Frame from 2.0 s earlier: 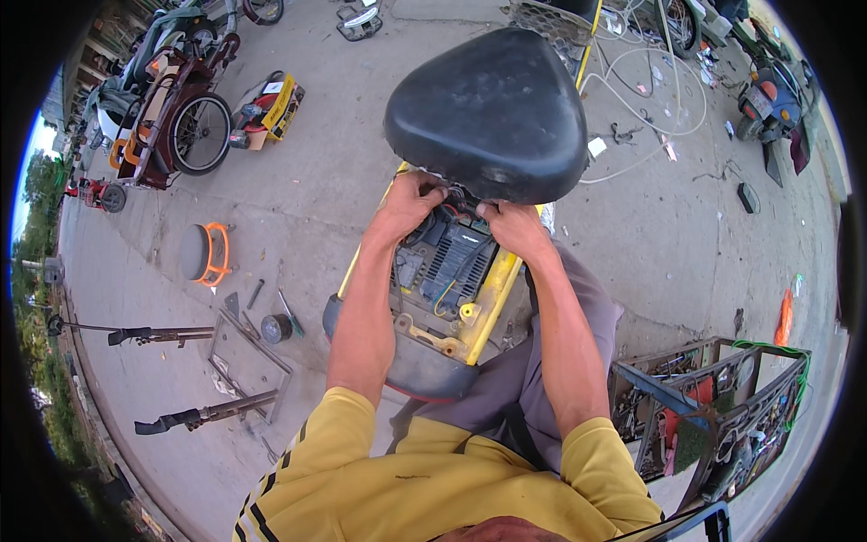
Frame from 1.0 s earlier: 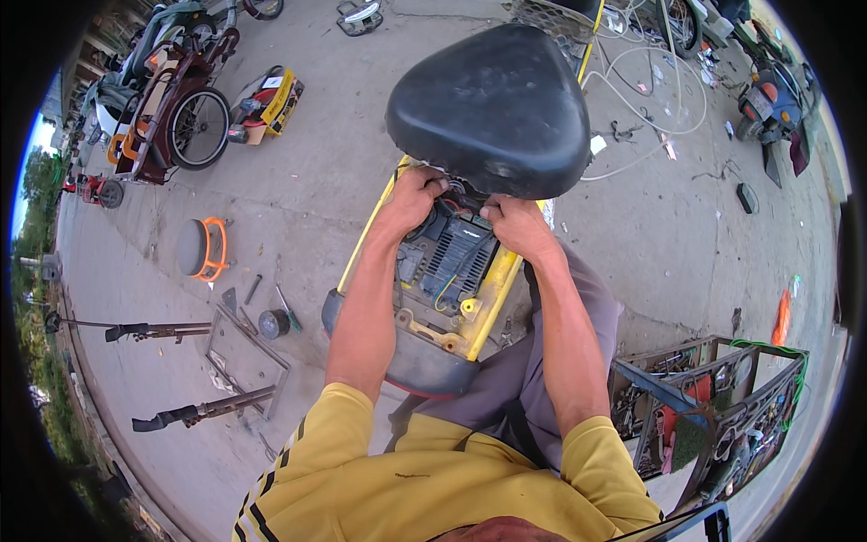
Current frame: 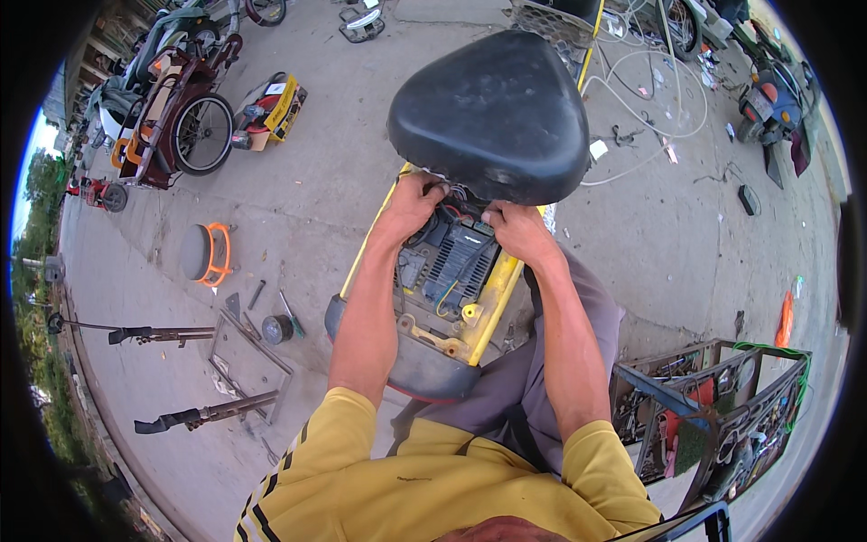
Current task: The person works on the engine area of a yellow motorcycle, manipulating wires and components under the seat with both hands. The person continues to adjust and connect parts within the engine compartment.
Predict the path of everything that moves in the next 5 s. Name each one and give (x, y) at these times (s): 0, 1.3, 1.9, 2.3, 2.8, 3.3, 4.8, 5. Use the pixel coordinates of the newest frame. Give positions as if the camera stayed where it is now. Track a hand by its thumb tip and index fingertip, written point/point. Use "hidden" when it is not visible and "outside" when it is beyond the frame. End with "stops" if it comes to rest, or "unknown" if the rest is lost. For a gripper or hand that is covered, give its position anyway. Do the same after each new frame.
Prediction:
right hand: (491, 215)/(490, 215) (467, 195)/(478, 179) (463, 209)/(474, 184) (471, 201)/(478, 186) (488, 216)/(491, 213) (490, 214)/(495, 213) (490, 221)/(493, 215) (492, 221)/(492, 217)

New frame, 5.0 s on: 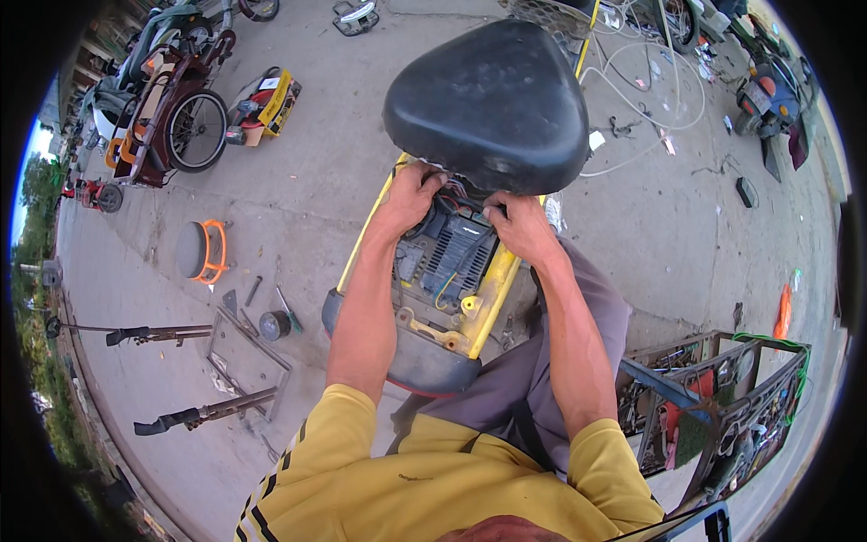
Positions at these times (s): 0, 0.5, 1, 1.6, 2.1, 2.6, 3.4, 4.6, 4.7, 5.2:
left hand: (441, 177)/(442, 176) (442, 175)/(443, 178) (442, 176)/(444, 177) (444, 183)/(442, 179) (441, 189)/(445, 184) (439, 192)/(443, 187) (446, 183)/(447, 176) (460, 187)/(459, 176) stops
right hand: (490, 211)/(490, 208) (495, 209)/(490, 209) (492, 213)/(491, 208) (490, 212)/(492, 208) (492, 214)/(491, 212) (491, 215)/(490, 211) (474, 187)/(478, 174) (476, 195)/(473, 185) (477, 195)/(473, 188) (483, 194)/(472, 184)

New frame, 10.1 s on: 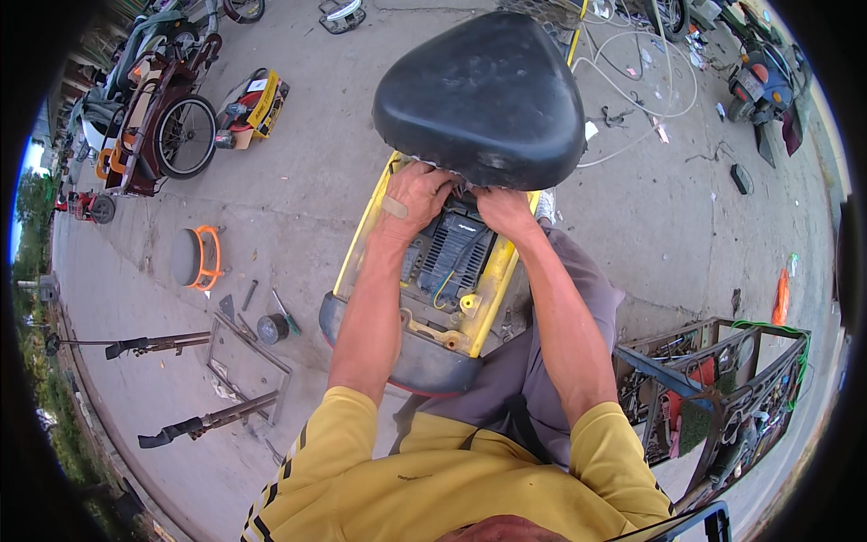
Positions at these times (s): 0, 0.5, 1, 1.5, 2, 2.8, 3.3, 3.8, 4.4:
left hand: (448, 185)/(453, 176) (447, 195)/(451, 183) (451, 188)/(454, 178) (462, 203)/(463, 191) (458, 198)/(462, 189) (450, 203)/(452, 185) (450, 207)/(455, 187) (447, 213)/(459, 204) (442, 225)/(455, 218)
right hand: (476, 193)/(467, 179) (475, 183)/(476, 164) (477, 199)/(480, 194) (485, 206)/(484, 201) (486, 209)/(486, 200) stops

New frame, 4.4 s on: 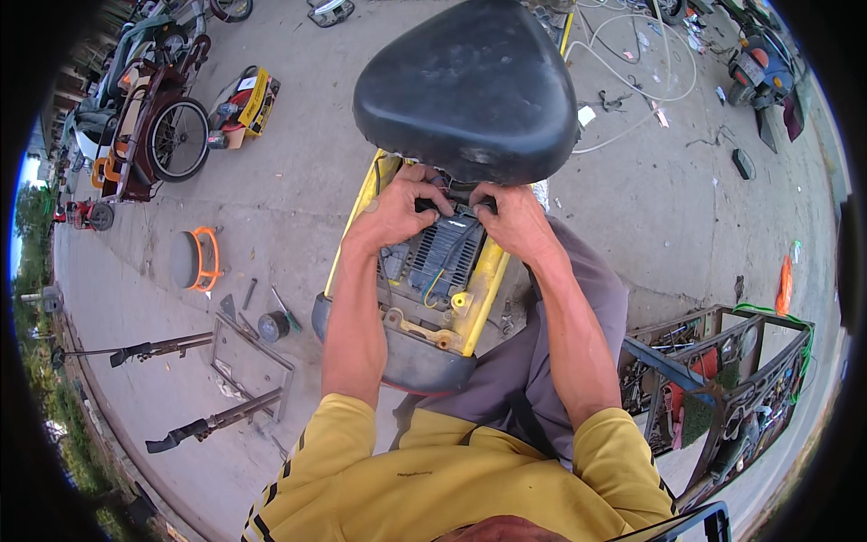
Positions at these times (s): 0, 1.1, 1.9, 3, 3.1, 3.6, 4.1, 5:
right hand: (481, 208)/(478, 200) (481, 208)/(468, 205) (477, 213)/(477, 202) (618, 488)/(609, 479) (644, 487)/(618, 489) (664, 486)/(640, 506) (662, 481)/(628, 507) (509, 213)/(506, 205)

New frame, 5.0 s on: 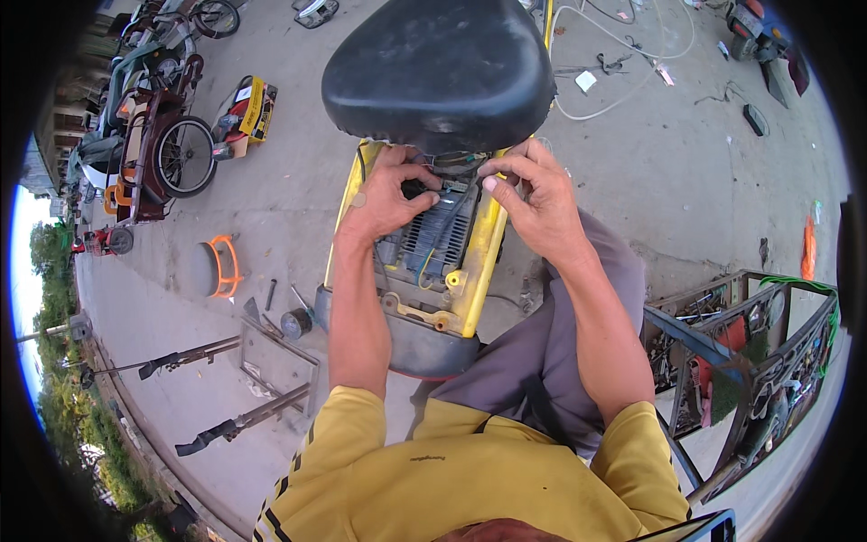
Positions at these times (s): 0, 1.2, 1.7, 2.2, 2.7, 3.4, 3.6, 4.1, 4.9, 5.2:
bundle of red and black wires: (444, 176) (446, 175) (437, 168) (431, 167) (432, 165) (438, 166) (438, 165) (438, 166) (430, 168) (428, 164)
left hand: (430, 202)/(432, 188) (431, 188)/(434, 174) (416, 157)/(416, 150) (410, 150)/(406, 142) (412, 152)/(407, 145) (423, 175)/(424, 165) (423, 171)/(425, 162) (425, 170)/(426, 160) (414, 160)/(403, 153) (413, 168)/(405, 154)
right hand: (493, 184)/(489, 176) (462, 188)/(464, 180) (467, 192)/(469, 184) (456, 190)/(455, 177) (456, 179)/(463, 170) (460, 174)/(462, 161) (460, 179)/(455, 165) (462, 183)/(453, 169) stops

